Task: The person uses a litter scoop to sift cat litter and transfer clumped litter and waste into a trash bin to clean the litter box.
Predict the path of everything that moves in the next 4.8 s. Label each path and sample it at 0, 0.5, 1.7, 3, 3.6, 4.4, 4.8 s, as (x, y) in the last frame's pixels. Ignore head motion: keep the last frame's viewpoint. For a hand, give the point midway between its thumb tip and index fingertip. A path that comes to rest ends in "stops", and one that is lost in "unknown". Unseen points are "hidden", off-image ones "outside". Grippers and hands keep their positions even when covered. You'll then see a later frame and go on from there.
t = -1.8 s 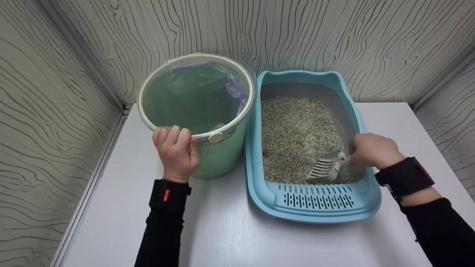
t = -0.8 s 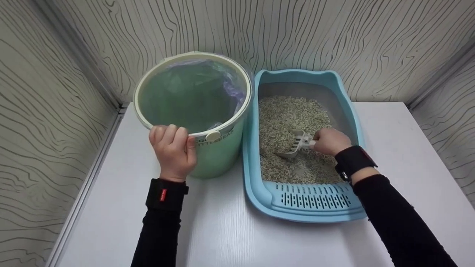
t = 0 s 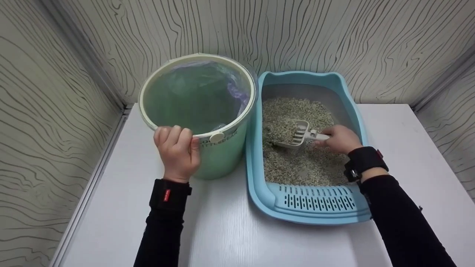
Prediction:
white slotted litter scoop: (295, 133) (298, 117) (307, 112) (306, 110) (307, 111) (306, 116) (306, 116)
right hand: (322, 149) (325, 141) (333, 136) (331, 137) (332, 138) stops

